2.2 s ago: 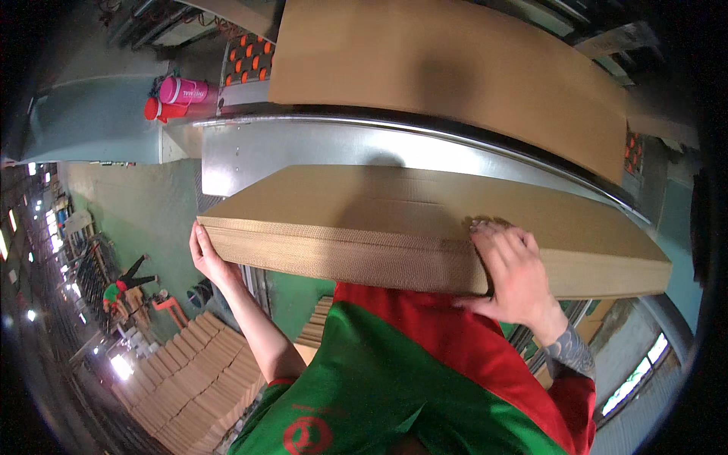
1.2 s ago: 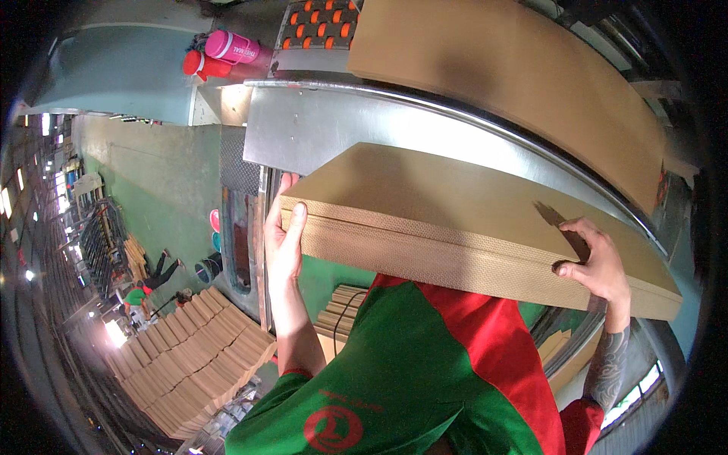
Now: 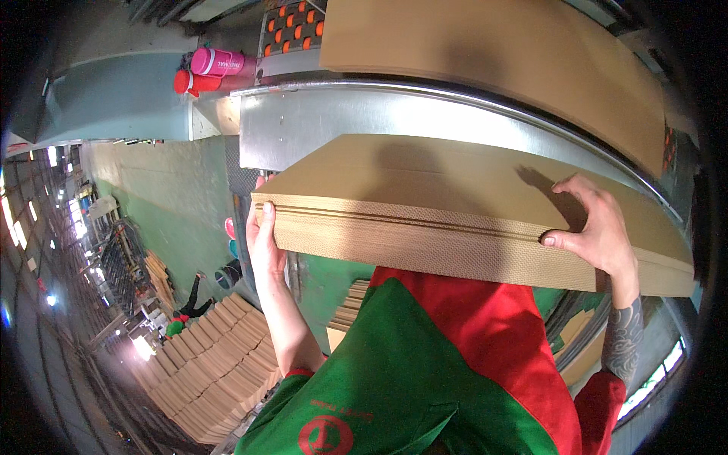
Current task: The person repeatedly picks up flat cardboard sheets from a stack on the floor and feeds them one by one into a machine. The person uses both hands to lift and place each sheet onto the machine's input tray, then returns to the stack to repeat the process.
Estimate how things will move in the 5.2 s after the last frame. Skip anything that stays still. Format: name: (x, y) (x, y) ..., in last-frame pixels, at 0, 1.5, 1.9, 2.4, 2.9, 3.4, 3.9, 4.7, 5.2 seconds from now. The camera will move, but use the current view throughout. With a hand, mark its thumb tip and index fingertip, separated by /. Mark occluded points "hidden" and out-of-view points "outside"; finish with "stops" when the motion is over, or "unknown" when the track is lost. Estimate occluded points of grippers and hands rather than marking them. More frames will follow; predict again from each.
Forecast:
bundle of flat brown cardboard sheets: (455, 222) (476, 222) (433, 211) (452, 190) (524, 200) (465, 194) (503, 236) (576, 159) (531, 138)
left hand: (268, 203)/(262, 181) (262, 207)/(266, 177) (223, 186)/(265, 139) (222, 178)/(264, 119) (229, 188)/(262, 121) (278, 195)/(297, 144) (220, 222)/(225, 195) (134, 219)/(147, 171) (276, 85)/(292, 83)
right hand: (547, 244)/(562, 191) (569, 159)/(571, 137) (534, 290)/(552, 198) (540, 231)/(579, 160) (534, 232)/(574, 164) (535, 246)/(578, 187) (665, 337)/(670, 330) (609, 222)/(606, 200) (602, 217)/(583, 210)

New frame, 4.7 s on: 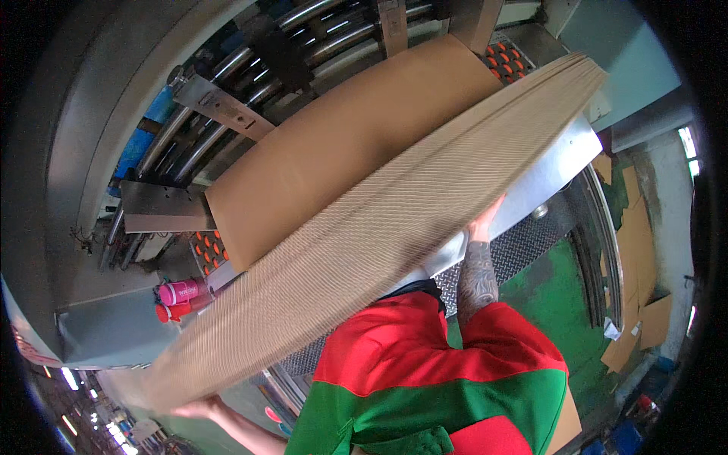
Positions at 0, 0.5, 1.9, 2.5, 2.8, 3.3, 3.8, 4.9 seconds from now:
bundle of flat brown cardboard sheets: (381, 222) (386, 217) (324, 179) (311, 185) (310, 164) (331, 154) (346, 159) (308, 167)
left hand: (165, 400)/(163, 377) (219, 300)/(230, 292) (242, 291)/(261, 284) (240, 291)/(258, 282) (228, 263)/(246, 256) (227, 272)/(239, 261) (230, 266)/(241, 250) (267, 281)/(281, 268)
right hand: (504, 195)/(491, 182) (494, 200)/(486, 207) (463, 142)/(452, 154) (466, 141)/(455, 151) (446, 122)/(438, 130) (448, 127)/(440, 130) (466, 131)/(449, 128) (437, 141)/(440, 139)

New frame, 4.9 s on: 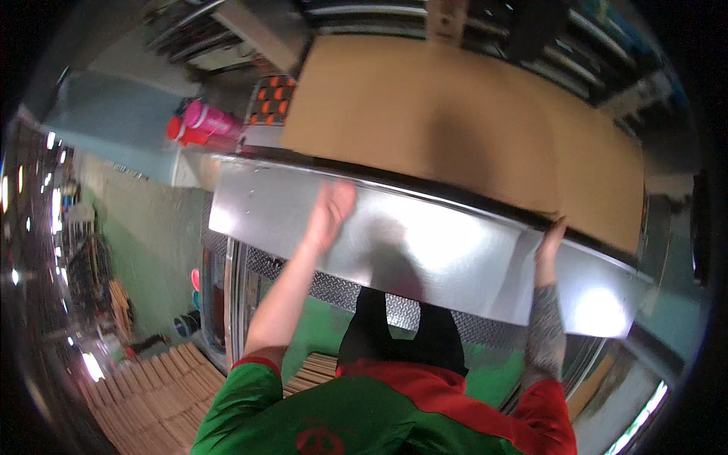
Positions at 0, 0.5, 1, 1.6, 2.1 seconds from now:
left hand: (322, 187)/(346, 184) (342, 379)/(344, 381) (301, 301)/(306, 294) (324, 411)/(335, 408) (346, 366)/(354, 363)
right hand: (566, 218)/(563, 215) (396, 293)/(391, 265) (421, 251)/(419, 244) (326, 228)/(329, 222) (214, 277)/(211, 270)

